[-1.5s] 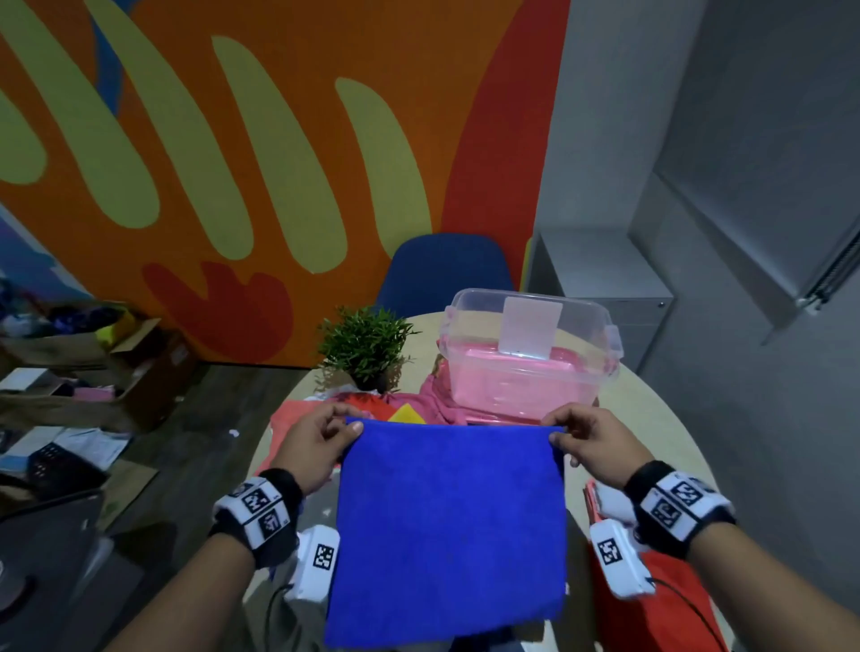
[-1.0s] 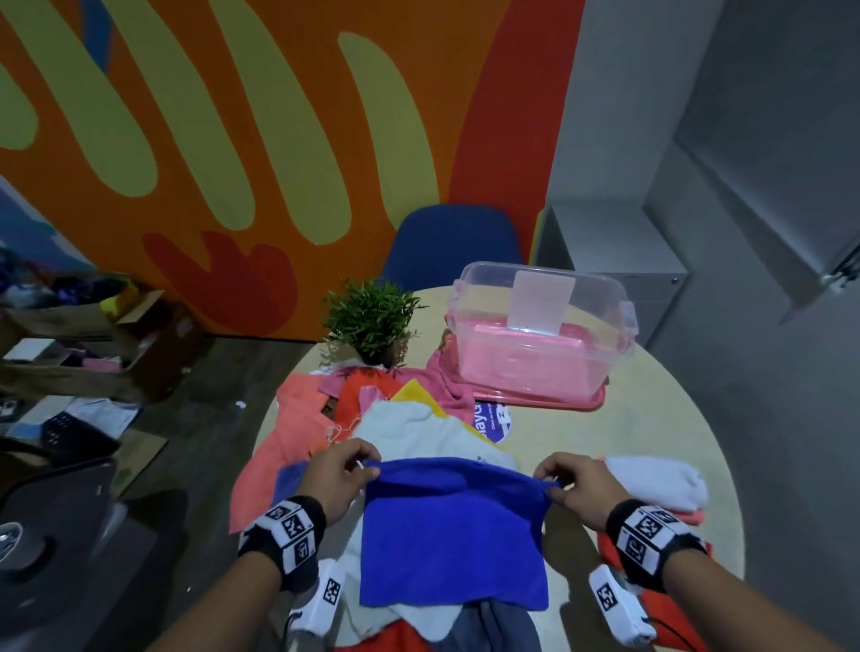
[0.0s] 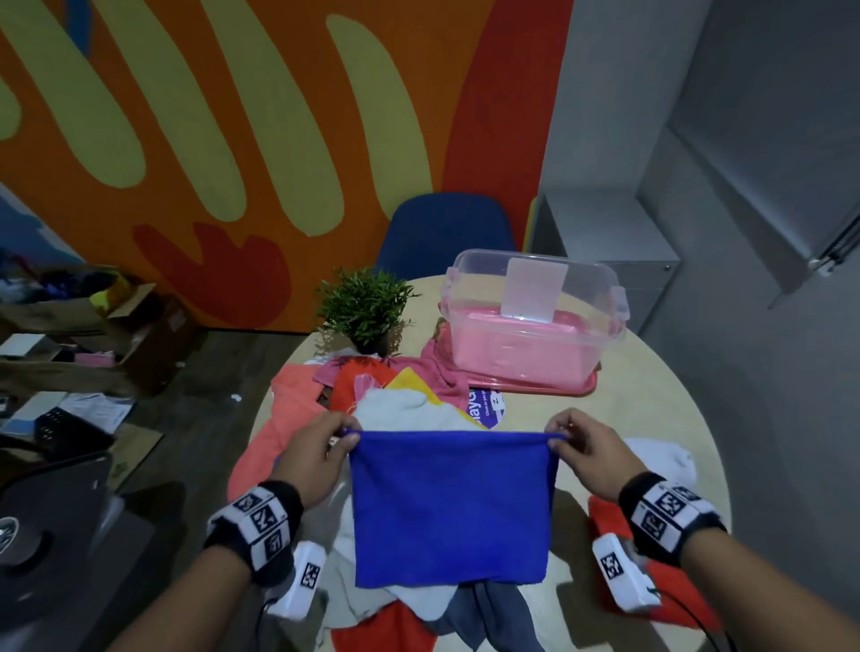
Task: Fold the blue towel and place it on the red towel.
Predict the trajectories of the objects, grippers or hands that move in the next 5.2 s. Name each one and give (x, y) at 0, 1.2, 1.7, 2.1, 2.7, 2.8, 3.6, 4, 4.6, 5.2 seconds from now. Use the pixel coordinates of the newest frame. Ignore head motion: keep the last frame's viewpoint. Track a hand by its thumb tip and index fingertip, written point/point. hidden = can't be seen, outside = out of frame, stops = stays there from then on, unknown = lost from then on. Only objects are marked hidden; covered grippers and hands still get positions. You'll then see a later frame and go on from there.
blue towel: (453, 507) (467, 527) (467, 528) (461, 473) (479, 530) (479, 530) (491, 473) (563, 523) (662, 560) (644, 553)
left hand: (352, 434)/(361, 436) (383, 475)/(388, 479) (405, 482)/(395, 473) (383, 413)/(388, 414) (406, 509)/(423, 503) (413, 517)/(426, 493) (461, 479)/(469, 434) (522, 526)/(525, 495) (637, 591)/(620, 499) (615, 587)/(600, 501)
right hand: (554, 443)/(549, 438) (561, 505)/(556, 507) (534, 514)/(533, 498) (548, 475)/(553, 470) (568, 536)/(556, 526) (562, 531)/(554, 518) (514, 479)/(523, 455) (587, 526)/(607, 515) (696, 596)/(684, 513) (680, 574)/(667, 515)

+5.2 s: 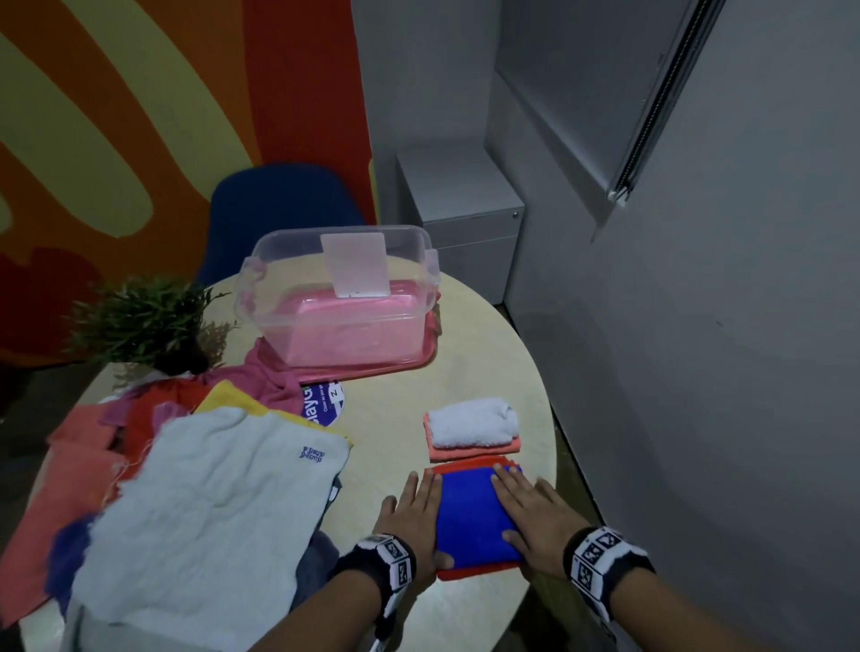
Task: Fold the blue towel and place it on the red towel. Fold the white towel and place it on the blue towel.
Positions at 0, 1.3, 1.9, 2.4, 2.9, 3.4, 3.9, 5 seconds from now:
white towel: (212, 522) (212, 522) (212, 522) (212, 522) (212, 522) (212, 522) (202, 518) (217, 469)
left hand: (451, 558)/(436, 475) (478, 540)/(461, 465) (468, 546)/(462, 490) (469, 546)/(464, 488) (354, 570)/(367, 546) (217, 645)/(231, 617) (209, 631)/(226, 612) (47, 531)/(80, 522)
right hand: (504, 528)/(492, 473) (499, 532)/(497, 466) (498, 550)/(495, 490) (496, 550)/(497, 486) (463, 520)/(465, 495) (287, 616)/(281, 595) outside/(261, 596) (288, 448)/(283, 452)

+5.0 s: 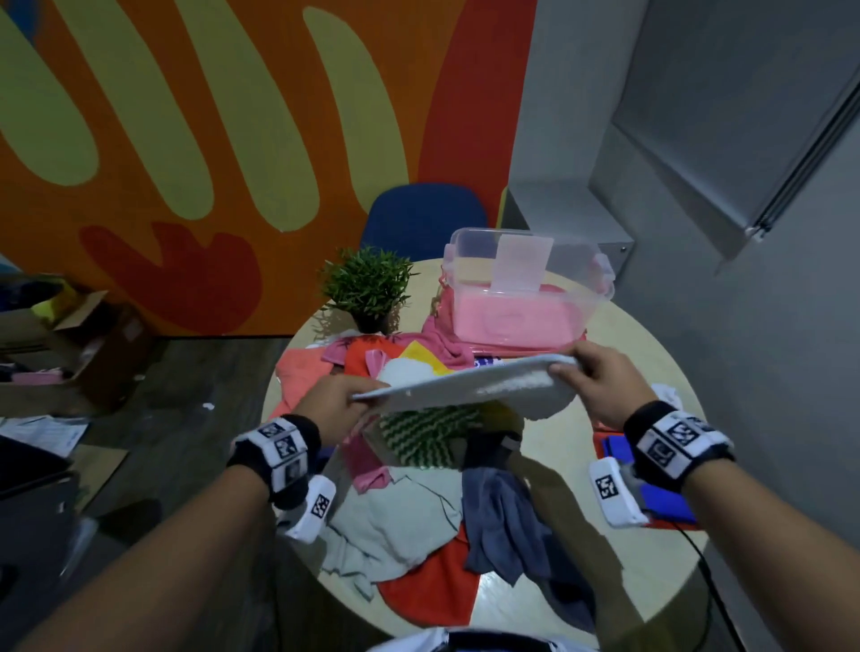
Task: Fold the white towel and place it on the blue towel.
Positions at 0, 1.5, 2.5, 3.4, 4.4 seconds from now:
white towel: (470, 386) (458, 514) (476, 519) (487, 434) (517, 462)
left hand: (365, 404)/(390, 401) (368, 556)/(384, 554) (446, 475)/(442, 470) (428, 389)/(414, 395) (478, 412)/(478, 405)
right hand: (554, 366)/(552, 369) (560, 547)/(554, 550) (528, 493)/(527, 442) (563, 405)/(584, 410) (563, 432)/(571, 421)

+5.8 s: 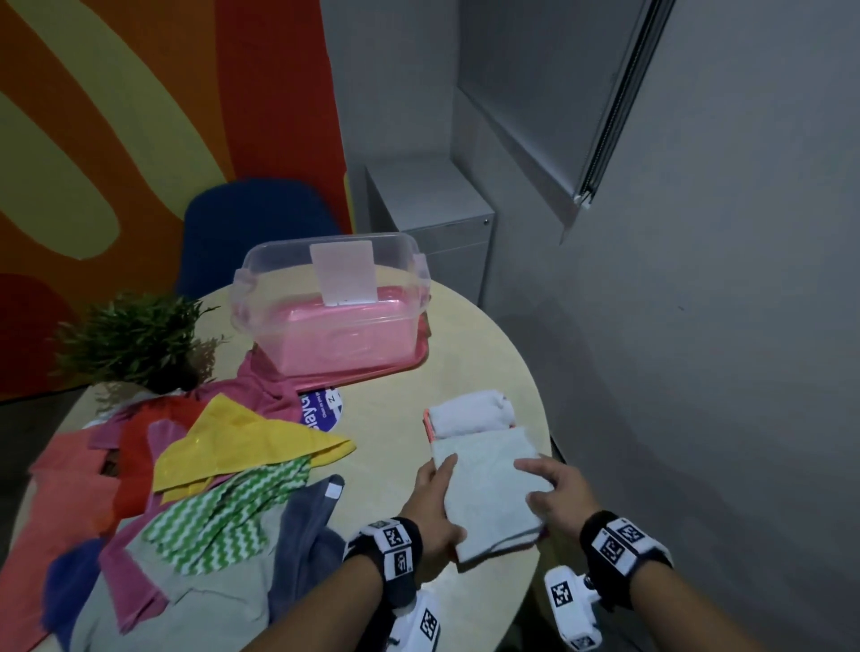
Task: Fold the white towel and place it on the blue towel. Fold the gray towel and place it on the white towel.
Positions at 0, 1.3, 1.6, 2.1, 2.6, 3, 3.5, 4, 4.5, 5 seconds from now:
gray towel: (305, 544) (305, 544) (305, 544) (305, 544) (305, 544) (305, 544) (316, 600) (293, 584) (274, 488) (267, 459)
left hand: (461, 528)/(453, 455) (484, 517)/(474, 459) (481, 526)/(470, 470) (482, 528)/(471, 473) (483, 527)/(471, 471) (390, 547)/(397, 522) (294, 554)/(286, 544) (294, 503)/(285, 527) (219, 438)/(223, 433) (182, 404)/(192, 406)
right hand: (532, 501)/(515, 471) (494, 518)/(490, 457) (494, 522)/(489, 465) (489, 526)/(484, 469) (492, 524)/(487, 466) (462, 532)/(442, 475) (344, 581)/(349, 556) (328, 519)/(325, 498) (358, 449)/(344, 416) (382, 413)/(377, 420)

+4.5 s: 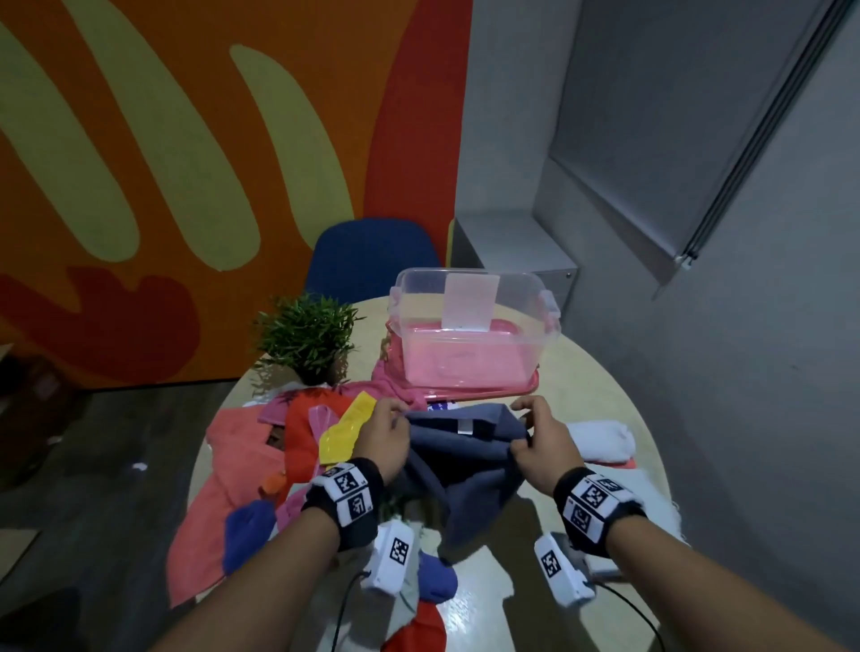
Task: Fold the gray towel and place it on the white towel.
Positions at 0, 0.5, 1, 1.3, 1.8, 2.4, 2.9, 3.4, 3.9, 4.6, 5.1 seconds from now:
gray towel: (462, 464) (472, 432) (477, 484) (477, 444) (485, 556) (488, 551) (485, 548) (476, 485) (515, 487) (521, 403) (510, 576)
left hand: (403, 418)/(409, 414) (397, 380)/(402, 383) (405, 444)/(397, 435) (373, 393)/(388, 389) (400, 602)/(404, 606) (407, 491)/(403, 500) (412, 515)/(409, 505) (394, 483)/(391, 474) (509, 459)/(504, 402) (469, 380)/(480, 375) (473, 603)/(474, 597)
right hand: (523, 445)/(512, 414) (554, 413)/(556, 416) (538, 439)/(525, 436) (564, 403)/(557, 402) (564, 593)/(583, 606) (568, 503)/(563, 506) (559, 518)/(541, 492) (563, 473)/(565, 464) (517, 435)/(514, 418) (575, 398)/(562, 386) (563, 615)/(568, 611)

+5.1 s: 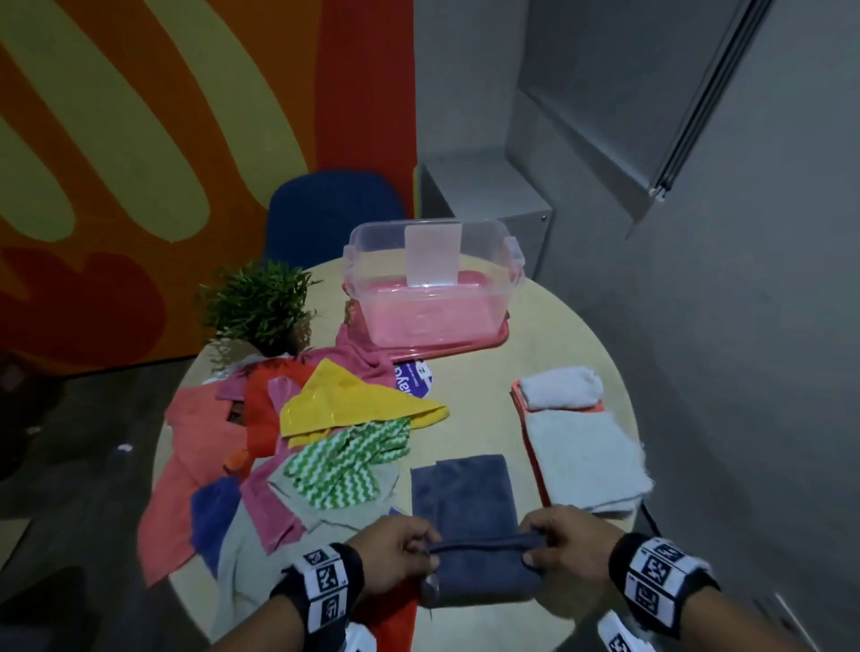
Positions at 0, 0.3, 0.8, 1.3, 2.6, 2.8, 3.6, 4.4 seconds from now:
gray towel: (472, 530) (469, 519) (462, 501) (459, 504) (466, 516) (467, 513) (587, 440) (584, 465)
left hand: (438, 557)/(439, 552) (434, 538)/(418, 533) (420, 461)/(416, 442) (442, 536)/(437, 469) (430, 579)/(440, 511) (425, 544)/(436, 521) (553, 458)/(555, 454) (582, 505)/(563, 424)
right hand: (526, 560)/(530, 556) (515, 519)/(517, 512) (493, 449)/(495, 426) (486, 530)/(478, 464) (506, 571)/(480, 508) (504, 531)/(499, 530) (643, 451)/(632, 448) (600, 482)/(586, 423)

